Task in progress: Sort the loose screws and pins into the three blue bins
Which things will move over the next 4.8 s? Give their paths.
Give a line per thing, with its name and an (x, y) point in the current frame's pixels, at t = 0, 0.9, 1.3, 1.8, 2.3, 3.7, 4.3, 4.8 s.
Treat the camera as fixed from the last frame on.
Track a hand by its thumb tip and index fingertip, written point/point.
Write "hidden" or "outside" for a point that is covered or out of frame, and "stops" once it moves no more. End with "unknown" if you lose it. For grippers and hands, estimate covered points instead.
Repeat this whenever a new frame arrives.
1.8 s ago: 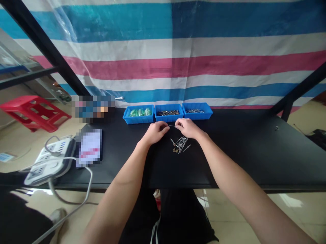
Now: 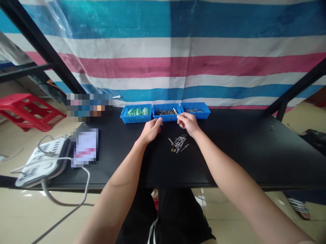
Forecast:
thin silver pin: hidden hidden hidden hidden (176, 139) (165, 124) (167, 118) (191, 106)
left hand: (162, 118)/(162, 127) (165, 122)/(160, 130) (164, 123)/(161, 130) (165, 123)/(161, 130) (165, 123)/(161, 130) (166, 122)/(166, 120) (165, 120)/(163, 117) (162, 120)/(161, 118)
right hand: (177, 116)/(179, 120) (194, 106)/(193, 107) (178, 124)/(176, 123) (178, 139)/(175, 137) (178, 138)/(178, 138) (164, 128)/(166, 127) (168, 122)/(169, 127) (189, 107)/(187, 111)

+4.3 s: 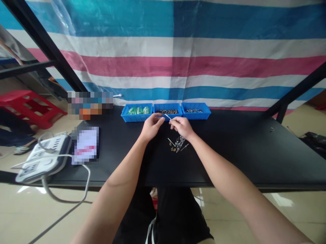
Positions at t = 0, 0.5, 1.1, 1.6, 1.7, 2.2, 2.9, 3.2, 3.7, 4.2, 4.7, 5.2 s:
thin silver pin: (168, 117) (192, 106) hidden hidden hidden hidden hidden hidden hidden hidden hidden hidden
thin silver pin: hidden hidden hidden hidden hidden hidden hidden hidden (176, 140) (170, 126) (169, 124) (198, 112)
left hand: (165, 119)/(163, 117) (163, 119)/(161, 118) (163, 121)/(162, 119) (163, 121)/(162, 120) (163, 122)/(162, 120) (163, 122)/(163, 122) (165, 122)/(163, 124) (165, 122)/(163, 125) (165, 122)/(164, 125) (170, 127)/(169, 128) (167, 121)/(165, 128) (164, 118)/(165, 125)
right hand: (169, 122)/(169, 127) (190, 107)/(188, 111) (194, 104)/(191, 108) (173, 123)/(175, 127) (172, 129)/(175, 131) (179, 138)/(176, 137) (178, 138)/(175, 138) (179, 140)/(175, 140) (177, 140)/(177, 140) (171, 126)/(170, 127) (172, 125)/(174, 127) (200, 105)/(197, 108)

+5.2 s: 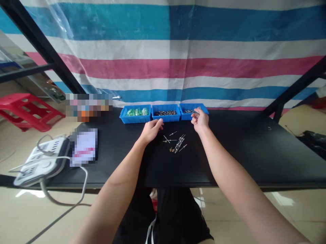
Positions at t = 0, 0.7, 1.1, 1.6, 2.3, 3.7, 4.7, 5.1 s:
thin silver pin: (173, 134) (173, 134) (171, 133) (171, 133) (166, 127) (197, 106) hidden hidden
left hand: (162, 119)/(163, 126) (163, 120)/(163, 126) (163, 120)/(163, 127) (164, 121)/(163, 128) (166, 127)/(165, 129) (163, 120)/(161, 132) (165, 124)/(161, 132) (165, 124)/(161, 131)
right hand: (198, 106)/(195, 109) (175, 123)/(175, 123) (173, 136)/(173, 136) (172, 134)/(171, 134) (166, 128)/(166, 128) (198, 107)/(197, 110) (173, 125)/(172, 125) (175, 129)/(172, 130)

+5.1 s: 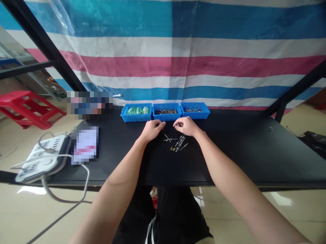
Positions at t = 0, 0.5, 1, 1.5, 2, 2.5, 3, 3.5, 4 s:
thin silver pin: (171, 139) (171, 139) (170, 128) (167, 126) (178, 112) hidden hidden hidden hidden
pile of loose pins and screws: (179, 144) (179, 144) (179, 144) (179, 144) (179, 144) (179, 144) (179, 144) (179, 144) (172, 143)
left hand: (166, 123)/(162, 130) (166, 123)/(162, 130) (169, 126)/(167, 127) (166, 124)/(165, 127) (162, 118)/(161, 125) (162, 119)/(160, 117) (163, 121)/(162, 123) stops
right hand: (176, 128)/(173, 128) (175, 139)/(174, 140) (172, 130)/(172, 132) (168, 128)/(168, 128) (181, 113)/(183, 117) (204, 104)/(201, 106) (180, 117)/(181, 119) (176, 131)/(175, 124) (166, 152)/(164, 129)

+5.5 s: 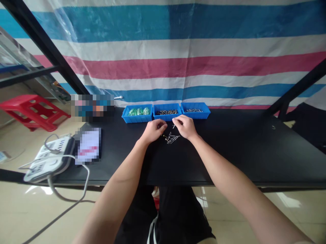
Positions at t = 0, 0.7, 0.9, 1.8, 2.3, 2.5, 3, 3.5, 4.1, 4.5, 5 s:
thin silver pin: (174, 125) (168, 123) (168, 123) (181, 113) hidden hidden hidden hidden hidden hidden hidden
left hand: (167, 125)/(166, 126) (167, 124)/(165, 129) (166, 122)/(163, 130) (158, 116)/(159, 129) (163, 119)/(161, 127) (164, 121)/(161, 127) (162, 122)/(162, 123) (163, 123)/(162, 124) (164, 124)/(163, 125) (168, 129)/(169, 126) (168, 126)/(169, 127)
right hand: (173, 119)/(173, 124) (171, 123)/(167, 123) (170, 123)/(169, 124) (185, 111)/(186, 116) (203, 107)/(203, 108) (196, 107)/(196, 108) (171, 134)/(169, 130) (171, 133)/(170, 134) (171, 130)/(173, 132) (169, 127)/(169, 127) (167, 126)/(169, 124)

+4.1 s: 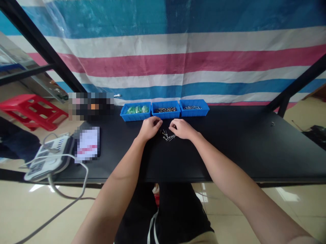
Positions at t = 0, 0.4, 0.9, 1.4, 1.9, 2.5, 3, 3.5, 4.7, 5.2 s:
thin silver pin: (170, 128) (166, 125) (167, 123) (167, 121) (183, 106) hidden hidden hidden hidden hidden
thin silver pin: (175, 123) (175, 123) (175, 123) (175, 123) (175, 123) (175, 123) (175, 123) hidden (173, 126) (166, 121)
left hand: (162, 122)/(162, 123) (167, 127)/(167, 124) (166, 124)/(167, 125) (164, 120)/(160, 127) (161, 117)/(160, 122) (163, 119)/(161, 116) (164, 124)/(164, 124) (163, 125)/(164, 125) stops
right hand: (170, 128)/(171, 130) (167, 125)/(168, 125) (165, 124)/(167, 122) (168, 122)/(171, 124) (187, 107)/(187, 111) (211, 102)/(202, 101) (188, 108)/(181, 116) (166, 130)/(165, 127) (174, 124)/(174, 127) (170, 121)/(166, 122)

